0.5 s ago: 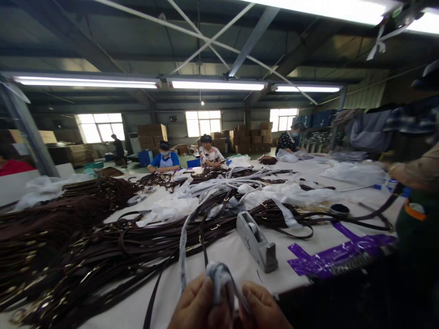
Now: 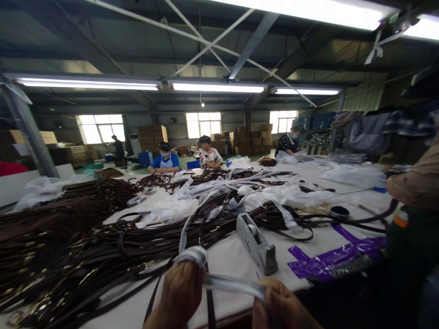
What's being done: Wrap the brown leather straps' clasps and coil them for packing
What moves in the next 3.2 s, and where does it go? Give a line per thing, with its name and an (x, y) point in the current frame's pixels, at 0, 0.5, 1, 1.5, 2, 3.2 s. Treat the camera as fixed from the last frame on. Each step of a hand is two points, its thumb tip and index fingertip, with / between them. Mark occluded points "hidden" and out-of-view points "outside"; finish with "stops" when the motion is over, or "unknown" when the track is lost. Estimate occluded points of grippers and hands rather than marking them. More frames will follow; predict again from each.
brown strap in translucent sleeve: (204, 272) (216, 293) (194, 259) (217, 302) (220, 296) outside
left hand: (204, 270)/(204, 267) (202, 278)/(218, 307) (196, 251)/(200, 256) (220, 321)/(218, 318) (183, 275)/(184, 299) outside
right hand: (265, 295)/(261, 323) (240, 290)/(243, 319) (225, 328)/outside (247, 305)/(245, 298) (237, 288)/(225, 299) outside/(251, 322)

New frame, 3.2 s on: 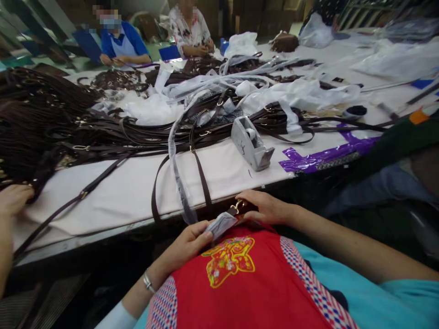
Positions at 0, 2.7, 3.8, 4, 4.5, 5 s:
brown strap in translucent sleeve: (223, 222) (184, 147) (159, 129) (159, 130) (159, 134) (154, 155)
left hand: (215, 233)/(219, 237) (187, 156)/(185, 152) (161, 135)/(158, 134) (161, 137)/(159, 135) (159, 139)/(159, 139) (153, 163)/(154, 163)
right hand: (243, 216)/(237, 202) (250, 110)/(247, 108) (255, 113)/(253, 112) (257, 116)/(258, 119) (234, 108)/(232, 110) (187, 135)/(186, 126)

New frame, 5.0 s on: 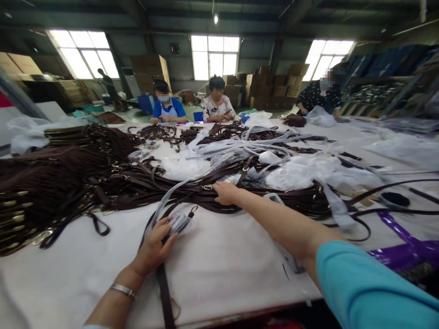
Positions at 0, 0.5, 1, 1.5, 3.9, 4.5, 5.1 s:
brown strap in translucent sleeve: (178, 223) (154, 215) (97, 213) (135, 242) (159, 266) (161, 266) (160, 286)
bare brown strap with gold clasp: (163, 288) (163, 288) (158, 282) (196, 175) (186, 202) stops
bunch of white and tan paper strips: hidden hidden hidden hidden (200, 174) (186, 238) (243, 255)
left hand: (175, 235)/(175, 234) (152, 223)/(155, 226) (81, 217)/(99, 214) (119, 259)/(134, 251) (154, 280)/(163, 283) (157, 282)/(164, 266) (155, 305)/(161, 298)
right hand: (215, 201)/(214, 190) (178, 280)/(169, 268) (148, 290)/(152, 279) (178, 151)/(181, 148) (211, 171)/(213, 168) (223, 219)/(209, 215) (253, 208)/(248, 200)

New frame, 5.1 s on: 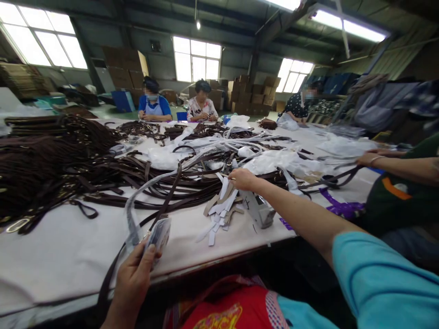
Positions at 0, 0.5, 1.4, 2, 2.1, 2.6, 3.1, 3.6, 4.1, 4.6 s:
brown strap in translucent sleeve: (158, 238) (176, 237) (183, 231) (189, 228) (196, 229) (205, 235) (217, 251) (229, 291) (233, 296) (231, 294)
single white and tan paper strip: hidden hidden (210, 210) (200, 230) (203, 229) (209, 240) (216, 245) (229, 283) (230, 286) (231, 286)
left hand: (156, 246)/(159, 248) (174, 246)/(175, 241) (181, 242)/(181, 242) (180, 230)/(183, 234) (188, 233)/(191, 234) (206, 244)/(206, 244) (225, 259)/(224, 261) (238, 301)/(238, 311) (243, 310)/(247, 323) (242, 308)/(247, 313)
right hand: (231, 186)/(228, 181) (224, 170)/(227, 170) (213, 208)/(210, 207) (209, 232)/(208, 238) (208, 233)/(209, 238) (219, 246)/(223, 257) (228, 252)/(225, 260) (236, 291)/(229, 282) (241, 298)/(244, 307) (240, 300)/(244, 303)

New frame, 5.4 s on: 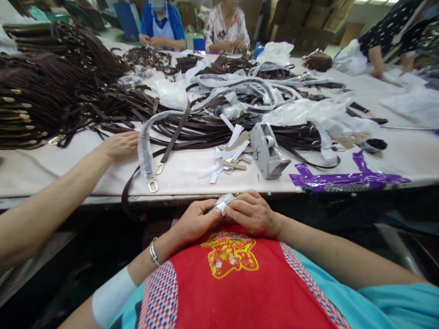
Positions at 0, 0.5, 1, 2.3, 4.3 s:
brown strap in translucent sleeve: (223, 205) (231, 198) (231, 186) (221, 173) (176, 57)
single white and tan paper strip: (222, 207) (228, 202) (228, 191) (222, 178) hidden
small piece of clear tape: hidden hidden (285, 168) (226, 187) hidden
left hand: (224, 211)/(228, 215) (227, 205)/(228, 208) (226, 195)/(228, 195) (223, 192)/(225, 187) (196, 75)/(192, 69)
right hand: (231, 217)/(225, 215) (281, 150)/(280, 154) (283, 169)/(284, 174) (225, 189)/(228, 193) (241, 182)/(243, 192)

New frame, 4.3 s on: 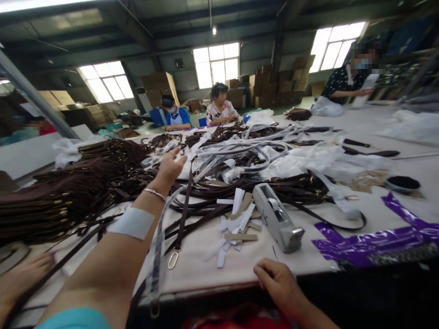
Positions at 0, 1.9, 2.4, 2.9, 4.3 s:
brown strap in translucent sleeve: (175, 192) hidden hidden hidden outside
right hand: (255, 265)/(261, 282) (181, 230)/(186, 204) (176, 206)/(181, 212) unknown

